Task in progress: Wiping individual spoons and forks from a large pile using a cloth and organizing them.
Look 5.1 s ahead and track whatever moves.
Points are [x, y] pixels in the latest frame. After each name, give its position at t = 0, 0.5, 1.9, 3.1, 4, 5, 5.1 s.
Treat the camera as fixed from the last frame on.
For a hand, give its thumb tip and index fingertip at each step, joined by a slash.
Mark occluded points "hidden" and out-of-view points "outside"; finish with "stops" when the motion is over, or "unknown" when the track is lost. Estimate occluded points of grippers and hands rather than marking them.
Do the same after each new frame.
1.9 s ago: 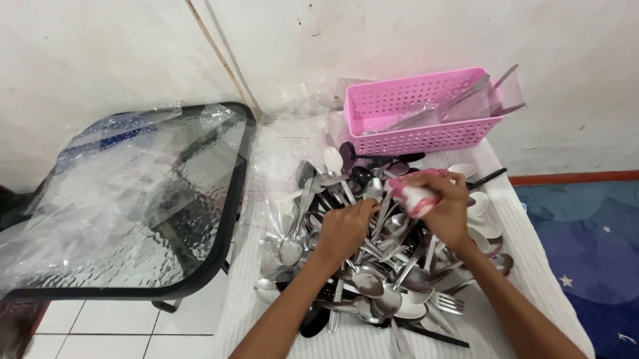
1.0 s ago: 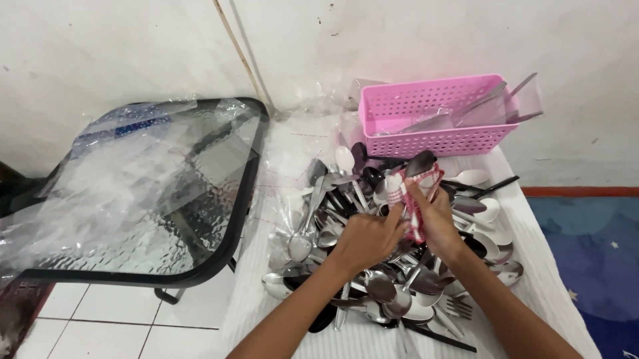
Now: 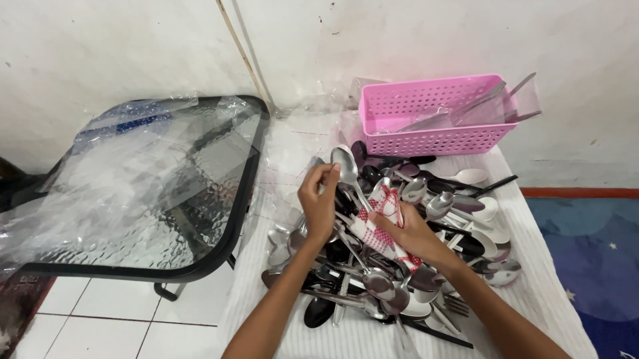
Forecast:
red and white checkered cloth: [384, 221] [382, 214] [422, 166] [376, 178] [366, 187] [368, 188] [375, 185]
left hand: [339, 166]/[341, 171] [344, 167]/[346, 171] [349, 183]/[360, 204] [359, 195]/[369, 205] [357, 192]/[366, 206] stops
right hand: [369, 216]/[371, 225] [372, 206]/[377, 216] [431, 147]/[421, 151] [377, 192]/[378, 172] [370, 204]/[365, 181] [374, 204]/[365, 181] [379, 200]/[373, 178]

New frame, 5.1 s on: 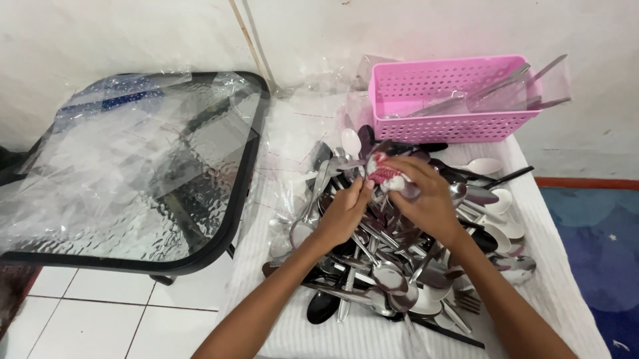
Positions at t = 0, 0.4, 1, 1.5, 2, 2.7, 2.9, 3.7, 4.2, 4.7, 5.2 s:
red and white checkered cloth: [386, 174] [416, 158] [396, 173] [397, 170] [405, 168] [411, 157] [409, 163] [392, 174] [394, 178] [387, 183] [396, 191]
steel spoon: [367, 175] [374, 172] [380, 185] [383, 190] [384, 190] [363, 163] [366, 166] [372, 167] [376, 169] [378, 167] [392, 173]
left hand: [373, 182]/[375, 201] [374, 184]/[362, 194] [381, 195]/[369, 200] [380, 196]/[370, 200] [378, 196]/[369, 199] [363, 174]/[363, 190] [366, 177]/[368, 194] [368, 177]/[373, 196] [371, 179]/[373, 200] [377, 177]/[381, 196] [386, 194]/[383, 196]
right hand: [390, 189]/[385, 166] [419, 154]/[424, 127] [381, 176]/[394, 166] [394, 175]/[404, 163] [388, 174]/[402, 161] [424, 156]/[425, 152] [419, 155]/[435, 140] [427, 158]/[405, 151] [419, 169]/[386, 161] [404, 189]/[396, 173] [394, 181]/[393, 183]

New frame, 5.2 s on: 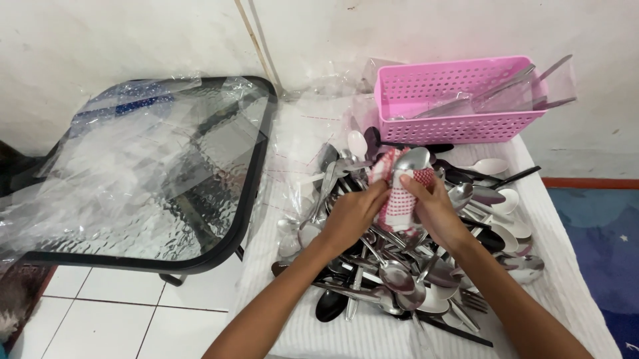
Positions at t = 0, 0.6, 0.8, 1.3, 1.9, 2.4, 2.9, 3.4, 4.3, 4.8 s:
red and white checkered cloth: [401, 191] [418, 194] [431, 190] [441, 184] [414, 171] [417, 178] [404, 178] [424, 183] [416, 181] [434, 176]
steel spoon: [397, 174] [405, 175] [402, 187] [404, 190] [388, 173] [397, 184] [389, 178] [394, 177] [385, 185] [396, 184]
left hand: [391, 195]/[389, 196] [394, 192]/[390, 206] [390, 196]/[386, 212] [389, 197]/[396, 213] [383, 188]/[385, 195] [389, 202]/[394, 206] [388, 201]/[395, 192] [387, 206]/[384, 203] [379, 193]/[377, 188] [382, 194]/[383, 191]
right hand: [400, 182]/[398, 184] [412, 172]/[420, 175] [423, 169]/[427, 167] [445, 146]/[433, 147] [444, 147]/[396, 139] [410, 182]/[415, 167] [430, 160]/[395, 158] [391, 183]/[407, 185] [410, 182]/[414, 171] [415, 166]/[427, 162]

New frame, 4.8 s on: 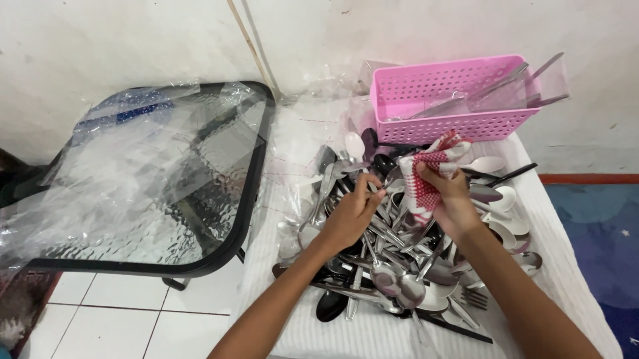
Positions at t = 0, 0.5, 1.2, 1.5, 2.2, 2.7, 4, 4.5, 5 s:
red and white checkered cloth: [429, 175] [389, 201] [390, 210] [387, 209] [383, 205] [381, 201] [382, 170] [371, 170] [355, 163]
steel spoon: [392, 183] [393, 173] [401, 175] [403, 170] [415, 159] [435, 146] [384, 193] [385, 189] [383, 185]
left hand: [379, 194]/[380, 191] [395, 201]/[394, 184] [393, 199]/[386, 198] [391, 195]/[390, 191] [389, 192]/[387, 184] [388, 187]/[384, 179] [376, 188]/[376, 171] [367, 186]/[366, 165] [360, 180]/[354, 159]
right hand: [411, 166]/[422, 161] [380, 198]/[387, 182] [399, 170]/[394, 160] [416, 161]/[411, 157] [438, 145]/[433, 155] [442, 145]/[430, 146] [383, 206]/[378, 199] [390, 198]/[379, 178] [388, 199]/[381, 193]

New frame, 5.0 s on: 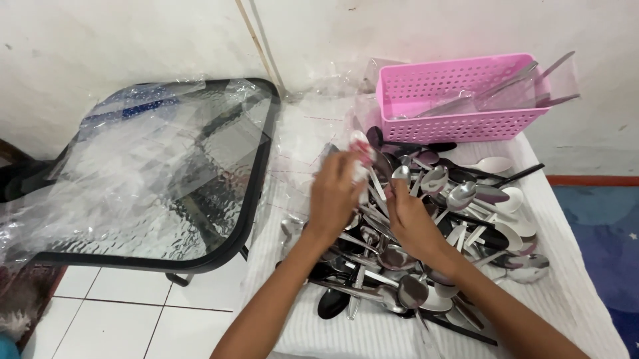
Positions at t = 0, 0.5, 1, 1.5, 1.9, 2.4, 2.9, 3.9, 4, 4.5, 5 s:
red and white checkered cloth: [359, 162] [374, 184] [377, 185] [365, 177] [365, 168] [355, 158] [380, 190] [372, 193] [374, 195] [370, 191] [385, 209]
steel spoon: [387, 183] [393, 181] [393, 190] [405, 170] [389, 184] [388, 184] [392, 185] [381, 178] [379, 178] [363, 185] [379, 190]
left hand: [364, 179]/[358, 157] [385, 187]/[373, 168] [380, 188]/[377, 171] [373, 173]/[361, 159] [370, 175]/[368, 160] [352, 172]/[359, 161] [389, 197]/[387, 176] [367, 177]/[362, 158] [371, 181]/[366, 160] [352, 165]/[352, 158] [376, 181]/[377, 163]
right hand: [393, 198]/[385, 192] [390, 185]/[395, 185] [390, 192]/[394, 193] [412, 173]/[400, 189] [391, 189]/[387, 206] [390, 195]/[386, 202] [394, 189]/[393, 190] [385, 189]/[387, 186] [383, 188]/[388, 186] [431, 164]/[417, 179] [404, 187]/[395, 183]

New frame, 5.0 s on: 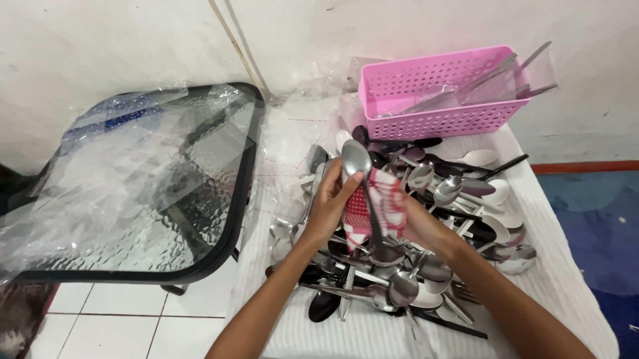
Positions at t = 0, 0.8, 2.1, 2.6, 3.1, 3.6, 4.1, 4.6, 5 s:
red and white checkered cloth: [373, 207] [377, 214] [401, 172] [399, 180] [415, 166] [392, 187] [422, 162] [405, 173] [418, 167]
steel spoon: [365, 189] [353, 172] [368, 169] [375, 180] [374, 175] [367, 195] [381, 187] stops
left hand: [361, 181]/[363, 162] [347, 160]/[348, 165] [368, 183]/[371, 195] [374, 201]/[381, 194] [363, 185]/[356, 189] [359, 194]/[356, 198] [375, 193]/[372, 200] [376, 191]/[370, 200] [374, 193]/[372, 206]
right hand: [391, 185]/[382, 181] [362, 202]/[376, 217] [419, 154]/[389, 156] [374, 184]/[384, 160] [399, 176]/[410, 170] [389, 193]/[380, 177] [403, 167]/[418, 153] [392, 179]/[415, 160] [398, 157]/[418, 146]

